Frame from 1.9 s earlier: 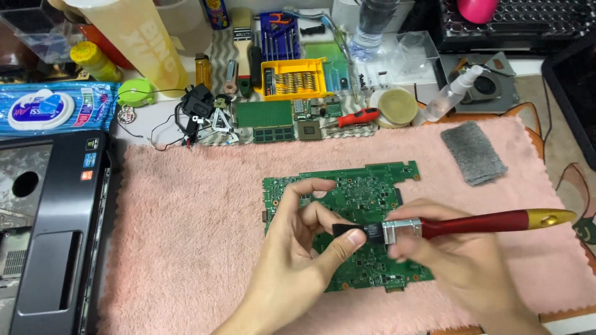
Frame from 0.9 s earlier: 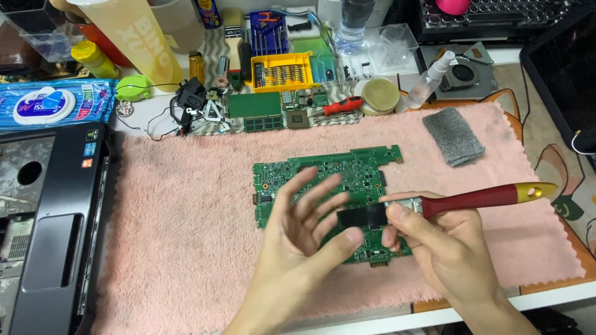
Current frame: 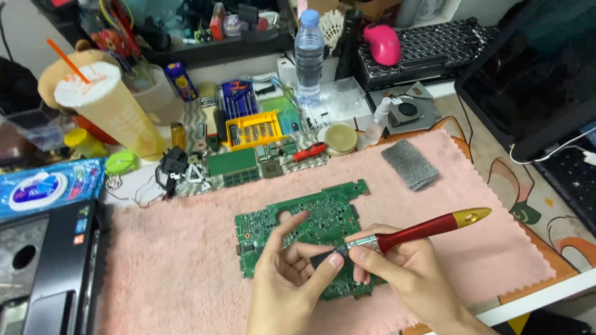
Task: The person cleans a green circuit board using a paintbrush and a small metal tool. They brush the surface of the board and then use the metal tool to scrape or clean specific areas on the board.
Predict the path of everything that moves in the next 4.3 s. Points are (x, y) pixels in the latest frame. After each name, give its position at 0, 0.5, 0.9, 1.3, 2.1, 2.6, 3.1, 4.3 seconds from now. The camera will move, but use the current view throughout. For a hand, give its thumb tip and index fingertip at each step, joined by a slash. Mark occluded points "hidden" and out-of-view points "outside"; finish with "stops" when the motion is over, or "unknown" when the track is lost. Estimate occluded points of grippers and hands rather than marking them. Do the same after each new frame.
red-handled paintbrush: (400, 238) (398, 240) (395, 239) (400, 237) (399, 239) (423, 157) (451, 159) (430, 188)
green laptop motherboard: (304, 242) (304, 242) (304, 242) (304, 242) (304, 242) (304, 242) (304, 242) (309, 199)
left hand: (337, 256)/(306, 213) (330, 256)/(303, 219) (333, 262)/(309, 232) (333, 259)/(319, 241) (346, 266)/(336, 274) (273, 247)/(265, 234) (242, 254)/(222, 224) (230, 191)/(229, 165)
right hand: (355, 252)/(346, 247) (354, 256)/(343, 250) (357, 250)/(344, 248) (357, 252)/(346, 252) (366, 255)/(353, 257) (378, 185)/(373, 183) (405, 157)/(403, 146) (395, 190)/(373, 172)

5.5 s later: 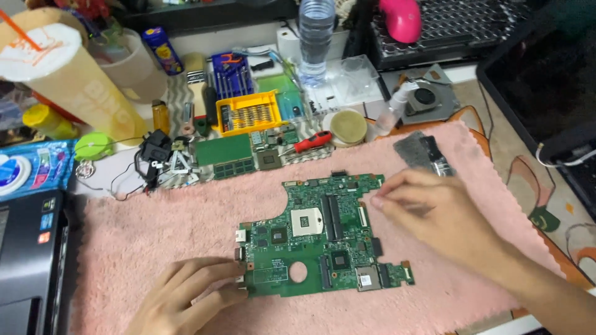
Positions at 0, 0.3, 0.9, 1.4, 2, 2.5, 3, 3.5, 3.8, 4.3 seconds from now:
green laptop motherboard: (319, 242) (290, 269) stops
small thin metal screwdriver: hidden hidden (292, 151) (361, 134) (401, 183) (367, 179) (372, 162) (376, 187) (372, 197) (374, 198)
left hand: (243, 324)/(244, 294) (272, 313)/(256, 233) (271, 325)/(261, 240) (247, 327)/(236, 246) (221, 308)/(212, 233) (308, 257)/(304, 223) (313, 262)/(307, 234) (300, 245)/(308, 235) (313, 273)/(304, 232) (314, 274)/(304, 236)
right hand: (380, 209)/(369, 203) (314, 173)/(309, 165) (297, 169)/(295, 160) (364, 155)/(352, 138) (390, 191)/(381, 189) (361, 188)/(349, 185) (375, 169)/(362, 161) (363, 201)/(363, 193) (356, 211)/(361, 199) (355, 210)/(361, 201)

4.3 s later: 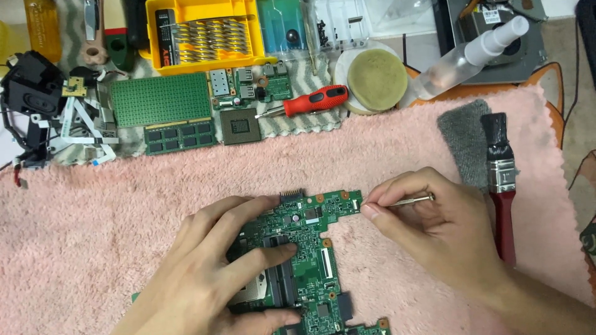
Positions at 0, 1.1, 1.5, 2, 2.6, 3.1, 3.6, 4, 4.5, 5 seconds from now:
left hand: (299, 319)/(288, 252) (301, 314)/(291, 247) (302, 315)/(289, 250) (300, 315)/(299, 242) stops
right hand: (367, 213)/(379, 205) (369, 210)/(389, 209) (367, 208)/(389, 209) (371, 206)/(394, 209) (372, 208)/(391, 215) (359, 211)/(378, 213) (361, 210)/(379, 212) (359, 209)/(380, 214) stops

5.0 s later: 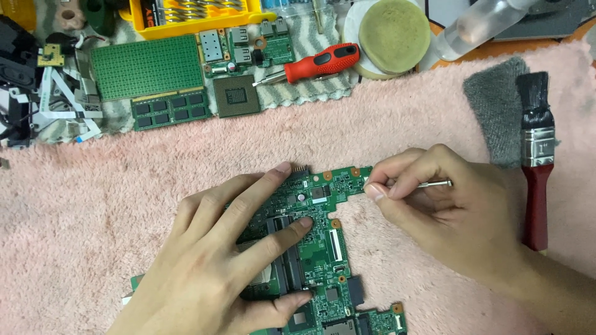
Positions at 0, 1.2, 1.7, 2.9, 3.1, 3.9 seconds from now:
small thin metal screwdriver: (411, 186) (408, 184) (427, 162) (390, 154) (371, 169) (355, 175)
left hand: (312, 300)/(307, 225) (314, 300)/(307, 225) (314, 306)/(302, 216) outside/(279, 244) (282, 263)/(281, 198) (302, 222)/(291, 189)
right hand: (372, 189)/(397, 193) (371, 190)/(394, 192) (387, 174)/(410, 172) (378, 187)/(380, 83) (355, 202)/(351, 121) (345, 204)/(333, 140)

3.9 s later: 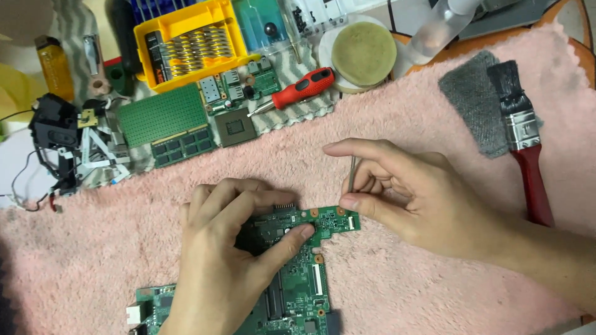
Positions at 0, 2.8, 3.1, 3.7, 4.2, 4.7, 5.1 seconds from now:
small thin metal screwdriver: (351, 181) hidden hidden (369, 181) stops
left hand: (309, 230)/(295, 202) outside outside (295, 279)/(281, 238) (295, 248)/(283, 214) (295, 249)/(284, 215) (290, 254)/(283, 213)

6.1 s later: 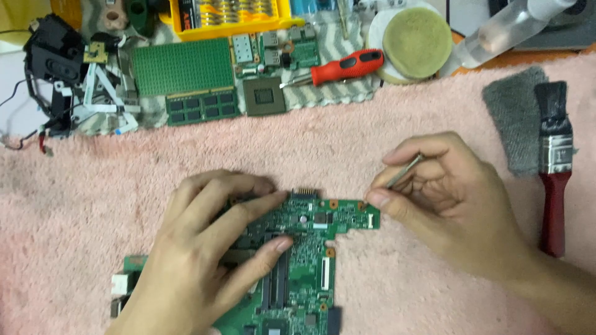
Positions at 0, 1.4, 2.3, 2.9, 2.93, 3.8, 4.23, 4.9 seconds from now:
small thin metal screwdriver: (393, 181) (389, 187) (379, 192) (381, 195) (381, 196) (378, 199) (380, 189) (379, 201)
left hand: (287, 240)/(284, 196) (290, 240)/(285, 198) (295, 247)/(289, 204) stops
right hand: (375, 201)/(387, 164) (368, 207)/(377, 170) (368, 217)/(361, 149) (369, 217)/(361, 165) (369, 218)/(360, 166) (366, 220)/(359, 169) (366, 213)/(364, 145) (363, 219)/(372, 193)

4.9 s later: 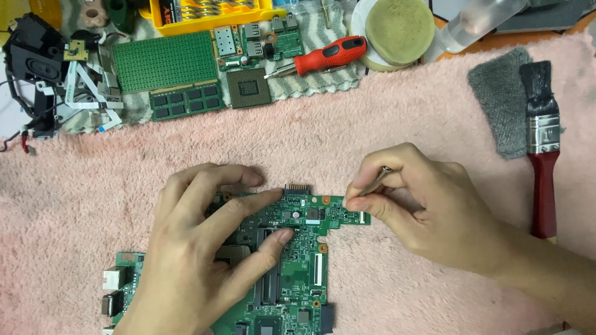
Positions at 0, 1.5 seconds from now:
right hand: (353, 207)/(361, 181) (352, 205)/(350, 174)

